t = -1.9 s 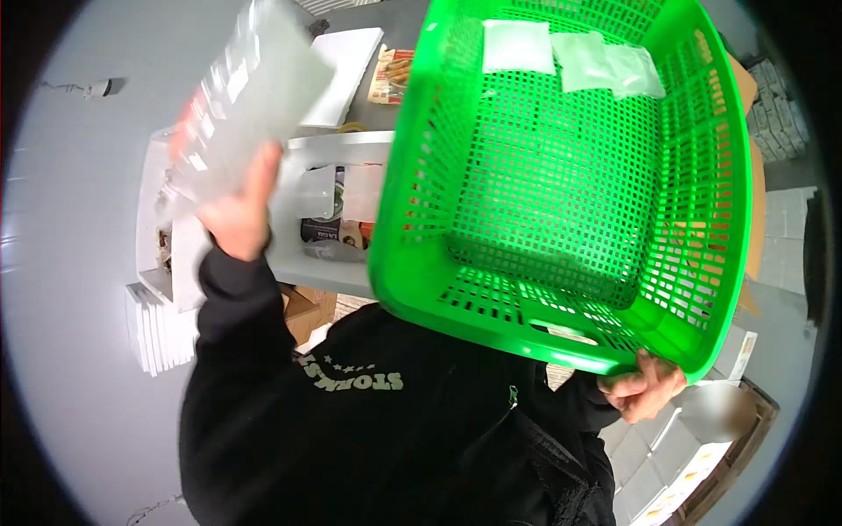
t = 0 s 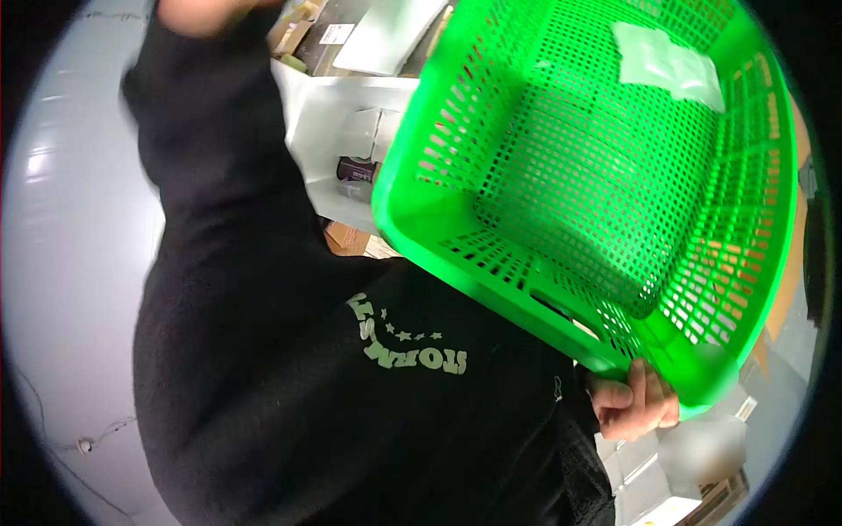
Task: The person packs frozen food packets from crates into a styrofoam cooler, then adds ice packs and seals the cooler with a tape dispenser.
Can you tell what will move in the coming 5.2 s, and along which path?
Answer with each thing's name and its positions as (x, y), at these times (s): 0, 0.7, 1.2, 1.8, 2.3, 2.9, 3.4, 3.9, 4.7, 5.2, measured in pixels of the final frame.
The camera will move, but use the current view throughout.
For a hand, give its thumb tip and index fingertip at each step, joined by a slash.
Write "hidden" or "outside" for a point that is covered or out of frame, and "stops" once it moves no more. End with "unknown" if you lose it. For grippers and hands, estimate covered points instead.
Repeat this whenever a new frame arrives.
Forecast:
bright green plastic basket: hidden (596, 168) (628, 162) (597, 147) (599, 146) (611, 159) (626, 200) (576, 187) (589, 188) (589, 188)
white ice pack: (645, 55) (645, 55) (651, 66) (268, 36) (391, 193) hidden hidden (315, 189) (395, 182) (398, 185)
white ice pack: (696, 78) (696, 78) (696, 78) (696, 78) (696, 78) (702, 80) (669, 79) (564, 74) (308, 143) (301, 141)

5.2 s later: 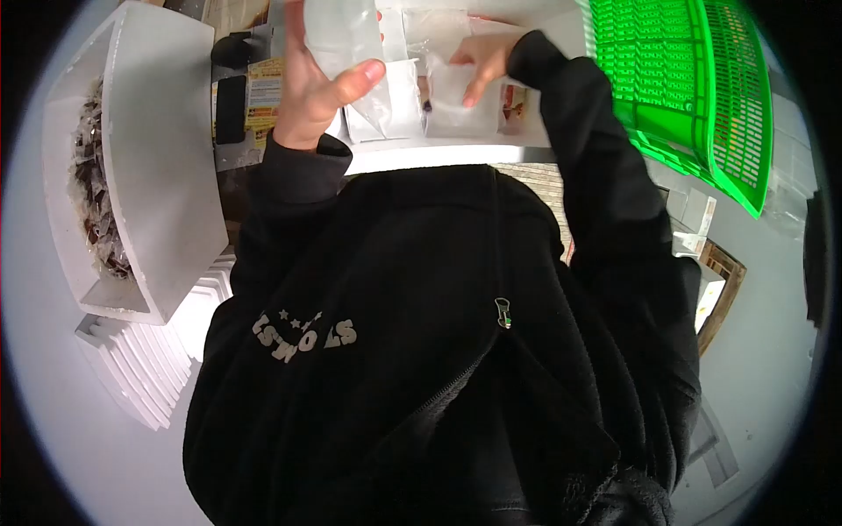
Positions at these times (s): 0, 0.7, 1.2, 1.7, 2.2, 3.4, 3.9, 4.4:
white ice pack: (460, 99) (452, 116) (452, 116) (452, 116) (452, 116) hidden hidden hidden
white ice pack: (347, 55) (525, 93) (510, 109) stops
red spring roll packet: outside outside outside outside outside (421, 66) (436, 43) (494, 69)
left hand: (381, 65)/outside (531, 123)/(555, 56) (542, 56)/(563, 37) outside outside (389, 70)/(355, 42) (398, 59)/(384, 15) (445, 75)/(449, 27)
right hand: (473, 103)/(458, 77) (646, 160)/(637, 144) (581, 123)/(572, 113) (573, 119)/(567, 111) (572, 118)/(567, 114) outside outside unknown

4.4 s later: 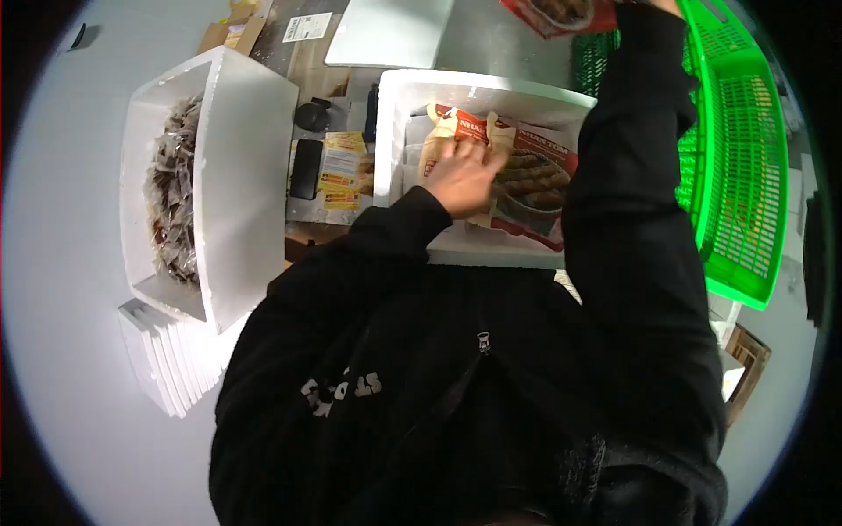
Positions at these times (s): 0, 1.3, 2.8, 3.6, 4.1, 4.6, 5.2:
red spring roll packet: (451, 139) (442, 159) stops
red spring roll packet: (559, 13) (523, 148) (484, 155) (513, 145) (516, 148) (523, 149) (534, 153)
left hand: (489, 185)/(496, 142) (296, 165)/(287, 146) (184, 197)/(179, 187) (165, 157)/(162, 151) (158, 142)/(160, 137) (170, 149)/(171, 145) (171, 143)/(175, 137)
right hand: outside (548, 178)/(545, 138) (377, 182)/(364, 158) (424, 206)/(415, 177) (406, 210)/(394, 181) (410, 189)/(399, 163) (334, 213)/(326, 196)

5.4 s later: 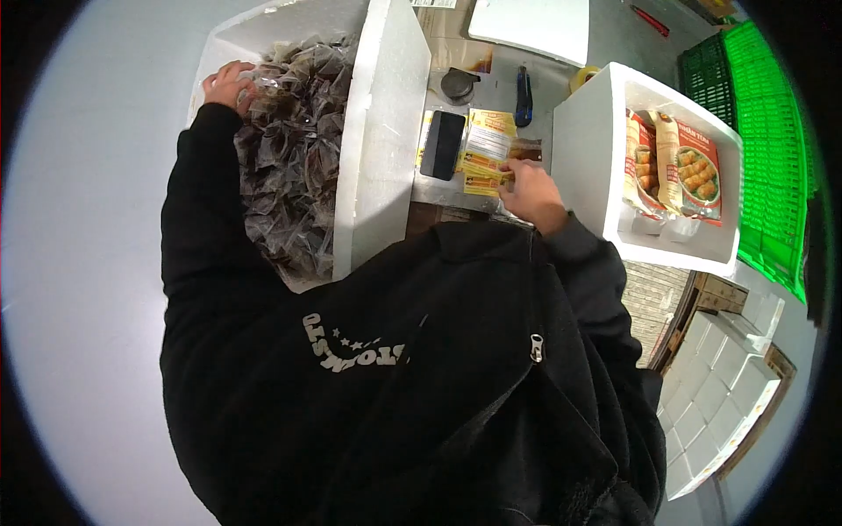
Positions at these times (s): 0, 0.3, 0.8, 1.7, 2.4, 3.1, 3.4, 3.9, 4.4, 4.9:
bright green plastic basket: (768, 160) (768, 160) (768, 160) (768, 160) (768, 160) (768, 160) (768, 160) (768, 160) (768, 160) (792, 189)
bunch of brown sauce sachets: (263, 87) (250, 112) (316, 126) (640, 174) stops
brown sauce sachet: (519, 173) (516, 167) (500, 196) (662, 228) (662, 228) (662, 228) (662, 228) hidden hidden hidden
brown sauce sachet: (526, 150) (526, 150) (526, 150) (526, 150) (558, 120) (622, 223) (622, 223) (622, 223) (622, 223) hidden
left hand: (247, 97)/(253, 89) (220, 106)/(220, 100) (271, 81)/(272, 78) (516, 135)/(515, 126) (567, 143)/(572, 119) (580, 160)/(556, 137) (562, 131)/(552, 119) (523, 37)/(540, 53) outside/(508, 0) (698, 233)/(677, 204)
right hand: (506, 187)/(508, 170) (519, 178)/(525, 157) (502, 203)/(512, 199) (726, 329)/(735, 326) (733, 289)/(740, 286) (731, 249)/(719, 238) (734, 248)/(723, 243) (741, 323)/(736, 328) unknown

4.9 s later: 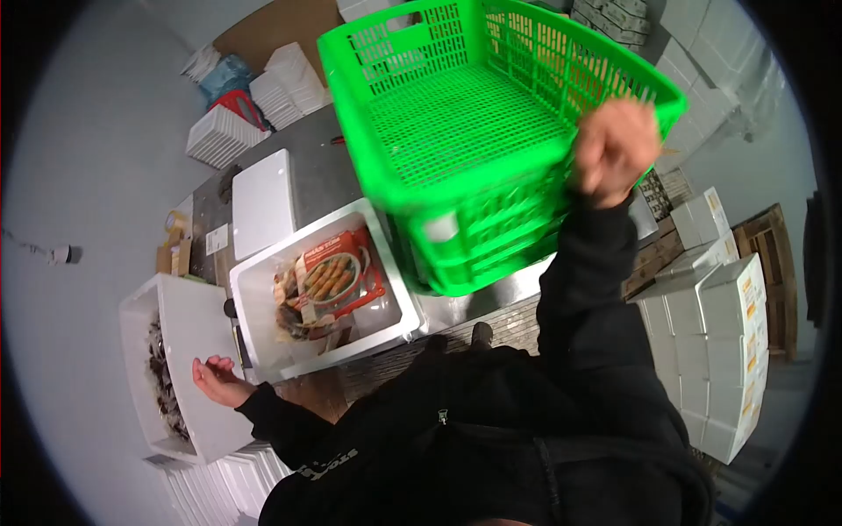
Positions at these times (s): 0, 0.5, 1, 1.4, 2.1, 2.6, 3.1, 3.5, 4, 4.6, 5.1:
bright green plastic basket: (489, 131) (597, 249) outside hidden outside outside outside outside outside hidden hidden
left hand: (196, 366)/(195, 358) (293, 303)/(292, 273) (486, 381)/(493, 346) (681, 431)/(698, 414) outside outside outside/(629, 515) (590, 502)/(606, 487) (419, 407)/(433, 389) (449, 286)/(449, 257) (463, 253)/(472, 231)

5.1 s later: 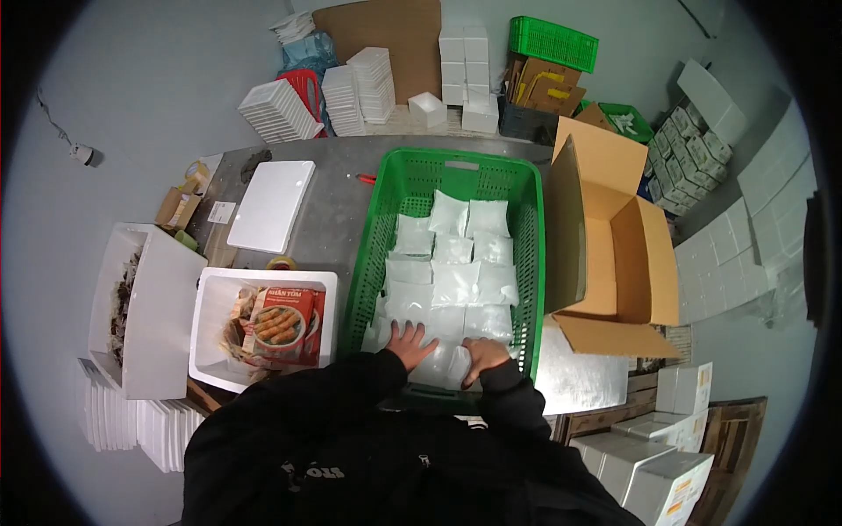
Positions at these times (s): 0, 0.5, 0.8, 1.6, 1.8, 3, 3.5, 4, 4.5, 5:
white ice pack: (476, 362) (487, 334) (526, 350) (450, 422) (465, 416) (286, 327) (259, 311) stops
white ice pack: hidden hidden hidden (390, 275) (398, 292) (234, 308) (236, 305) (230, 307) stops
white ice pack: hidden hidden hidden hidden hidden hidden hidden (407, 307) (406, 289) (394, 293)
left hand: (418, 356)/(436, 341) (409, 383)/(433, 340) (410, 381)/(440, 340) (393, 310)/(405, 286) (387, 318)/(401, 275) (221, 331)/(225, 278) (228, 330)/(228, 292) (240, 326)/(237, 291) (407, 333)/(434, 296) (393, 317)/(408, 256)
right hand: (466, 386)/(467, 351) (500, 345)/(497, 303) (533, 351)/(505, 321) (448, 457)/(463, 403) (469, 461)/(479, 399) (281, 323)/(305, 303) (252, 320)/(278, 292) (432, 337)/(467, 324) (419, 363)/(452, 327) (428, 352)/(452, 325)

